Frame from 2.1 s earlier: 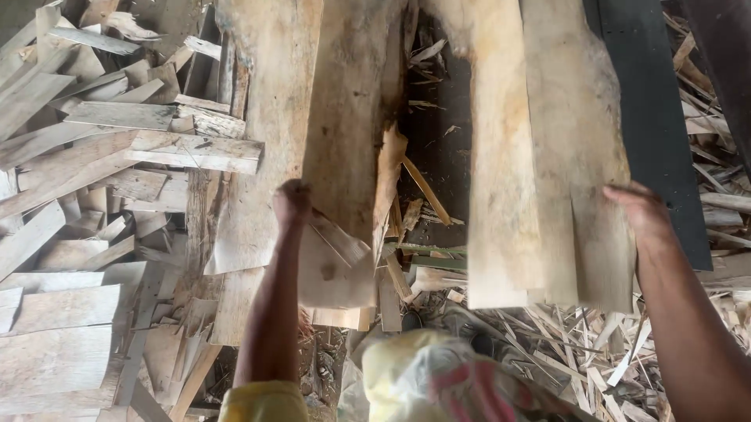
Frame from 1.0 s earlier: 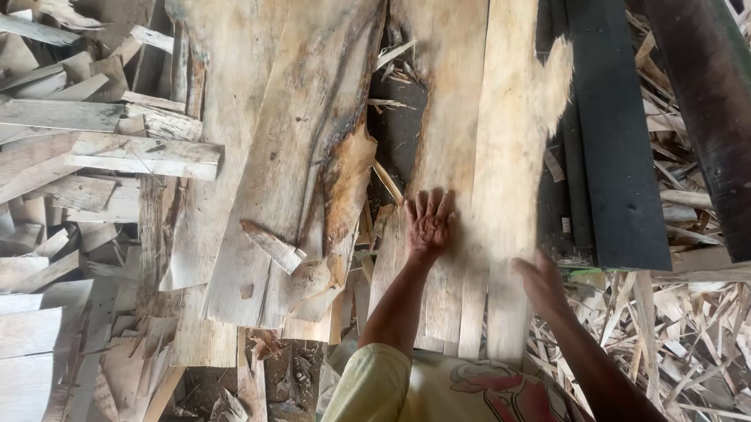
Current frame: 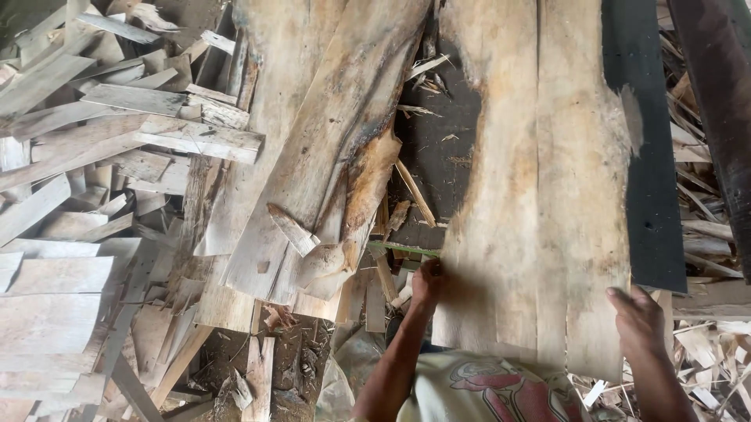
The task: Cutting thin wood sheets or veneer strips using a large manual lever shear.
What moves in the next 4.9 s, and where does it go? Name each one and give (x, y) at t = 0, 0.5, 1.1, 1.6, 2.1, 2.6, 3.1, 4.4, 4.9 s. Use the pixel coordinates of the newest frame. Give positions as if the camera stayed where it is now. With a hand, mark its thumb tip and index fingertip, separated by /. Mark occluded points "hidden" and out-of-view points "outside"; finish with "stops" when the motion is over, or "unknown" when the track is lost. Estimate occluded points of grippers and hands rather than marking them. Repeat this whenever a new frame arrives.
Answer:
stack of pale veneer sheets: (542, 164) (535, 145) (541, 139) (548, 134) (568, 104) (553, 125) (549, 125) (514, 79) (539, 104)
long dark-streaked veneer sheet: (326, 117) (326, 117) (326, 117) (326, 117) (326, 117) (338, 100) (333, 103) (305, 142) (305, 142)
left hand: (440, 275)/(438, 255) (457, 264)/(451, 263) (357, 143)/(338, 126) (350, 139)/(334, 126) (349, 137)/(335, 126) (350, 134)/(334, 125) (363, 138)/(351, 119) (464, 195)/(451, 182) (467, 237)/(469, 234)
right hand: (606, 290)/(618, 286) (499, 256)/(522, 229) (477, 167)/(501, 147) (499, 150)/(503, 121) (545, 143)/(548, 110) (508, 174)/(513, 152) (504, 174)/(512, 150) (552, 18)/outside (602, 61)/(620, 52)

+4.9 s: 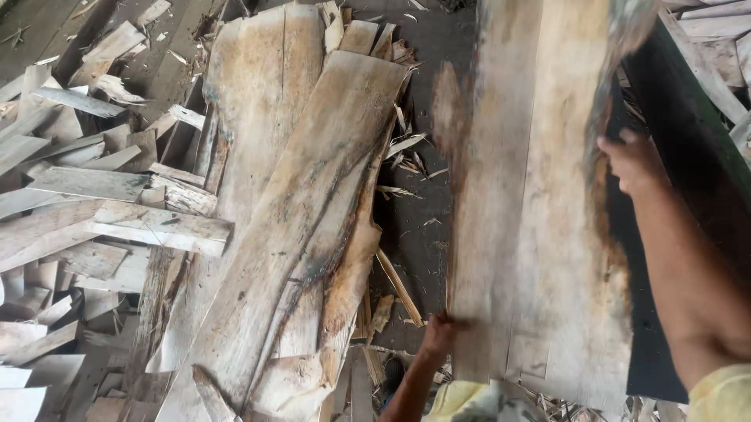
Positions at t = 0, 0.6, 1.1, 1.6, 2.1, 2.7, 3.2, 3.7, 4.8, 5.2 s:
stack of pale veneer sheets: (534, 182) (530, 218) (526, 257) (428, 347) (385, 328) (258, 347) (361, 235) (474, 232) (575, 267) (610, 285)
left hand: (465, 324)/(467, 317) (486, 352)/(488, 341) (448, 358)/(461, 352) outside/(452, 410) outside (300, 389)/(239, 367) (323, 333)/(277, 297) (409, 228)/(379, 203) (483, 380)/(476, 367) outside
right hand: (596, 141)/(614, 131) (610, 361)/(651, 347) (626, 395)/(633, 349) outside/(481, 410) (465, 270)/(460, 242) (247, 339)/(285, 311) unknown

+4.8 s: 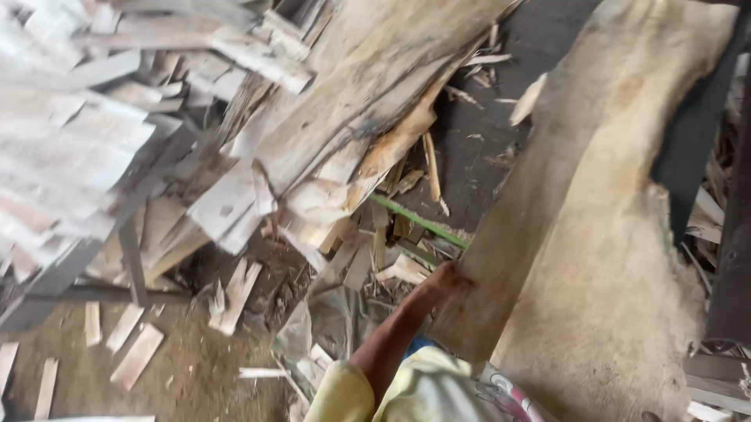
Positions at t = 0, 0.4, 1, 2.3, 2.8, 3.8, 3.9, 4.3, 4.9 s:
stack of pale veneer sheets: (593, 217) (620, 247) (644, 236) (644, 192) (611, 190) (690, 213) (710, 220) (643, 198) (612, 209)
green shear lever with blade: (735, 223) (735, 223) outside (743, 241) outside outside stops
left hand: (474, 289)/(472, 280) (499, 338)/(495, 326) (526, 327)/(524, 322) (554, 254)/(552, 249) (510, 277)/(509, 275) (595, 322)/(600, 319) (610, 324)/(623, 325) (531, 289)/(555, 299) (502, 307)/(508, 306)

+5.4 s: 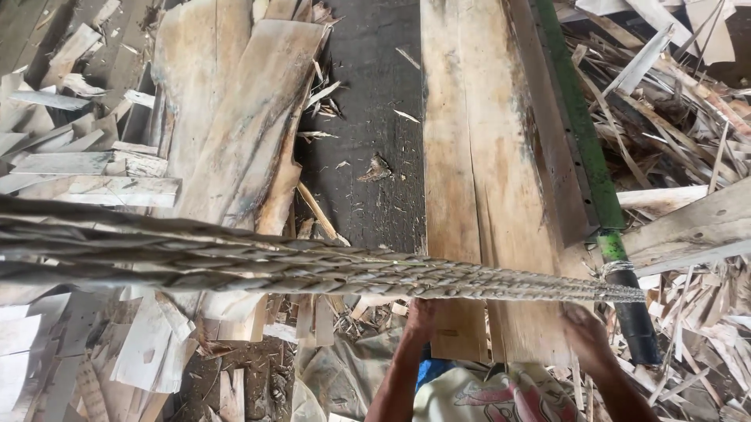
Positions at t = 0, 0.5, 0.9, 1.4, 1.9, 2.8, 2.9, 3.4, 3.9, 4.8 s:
stack of pale veneer sheets: (487, 164) (490, 147) (482, 129) (486, 144) (484, 149) (465, 154) (461, 158) (468, 160) (443, 149) (196, 258)
green shear lever with blade: (571, 129) (577, 124) (563, 119) (574, 124) (557, 137) (572, 143) stops
left hand: (441, 302)/(441, 289) (442, 269)/(441, 251) (443, 246)/(433, 218) (444, 231)/(429, 200) (443, 229)/(434, 201) (434, 245)/(427, 219) (429, 257)/(423, 232) (437, 265)/(437, 252) (420, 271)/(419, 264) (185, 349)/(180, 341)
right hand: (567, 311)/(572, 316) (611, 314)/(622, 275) (599, 312)/(607, 282) (623, 318)/(619, 292) (592, 310)/(609, 290) (617, 304)/(612, 294) (641, 303)/(611, 294) (506, 323)/(508, 313) (495, 338)/(491, 324) (281, 295)/(274, 280)

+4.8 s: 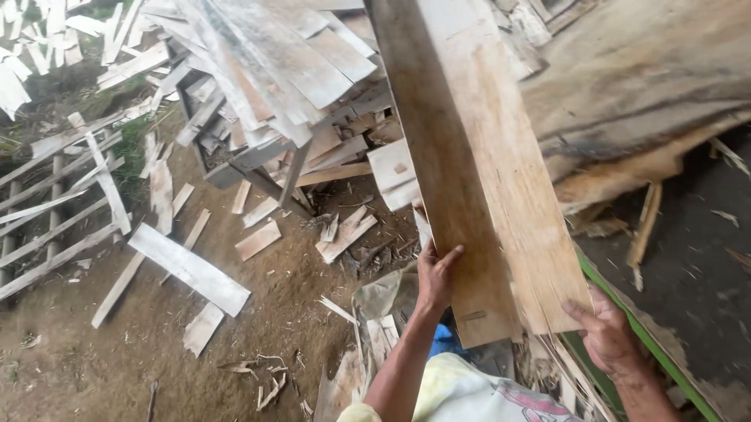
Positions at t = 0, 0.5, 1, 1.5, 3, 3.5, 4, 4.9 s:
stack of pale veneer sheets: (481, 158) (295, 56) stops
left hand: (460, 246)/(456, 231) (340, 141)/(319, 143) (553, 296)/(563, 274) outside unknown
right hand: (566, 302)/(562, 275) (401, 141)/(398, 126) (518, 327)/(515, 312) outside outside outside outside outside

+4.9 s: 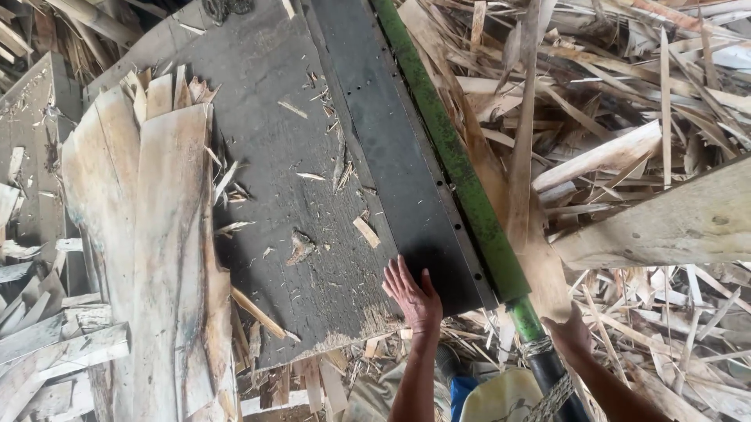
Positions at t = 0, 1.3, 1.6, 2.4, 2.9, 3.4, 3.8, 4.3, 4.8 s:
tapered veneer offcut: (534, 252) (540, 132) (581, 119) (313, 292) (288, 338) (255, 238) (168, 327) (306, 324) (301, 294)
left hand: (425, 270)/(398, 257) (431, 270)/(402, 257) (445, 248)/(425, 223) (306, 356)/(307, 345) (277, 412)/(282, 407) (261, 342)/(261, 336) outside (274, 388)/(271, 379) (267, 371)/(266, 362)
right hand: (539, 318)/(573, 301) (565, 188)/(567, 172) (576, 149)/(585, 139) (523, 240)/(513, 226) (564, 241)/(553, 230) (570, 237)/(556, 219) (566, 233)/(560, 218) (569, 252)/(557, 241) (495, 353)/(487, 337)

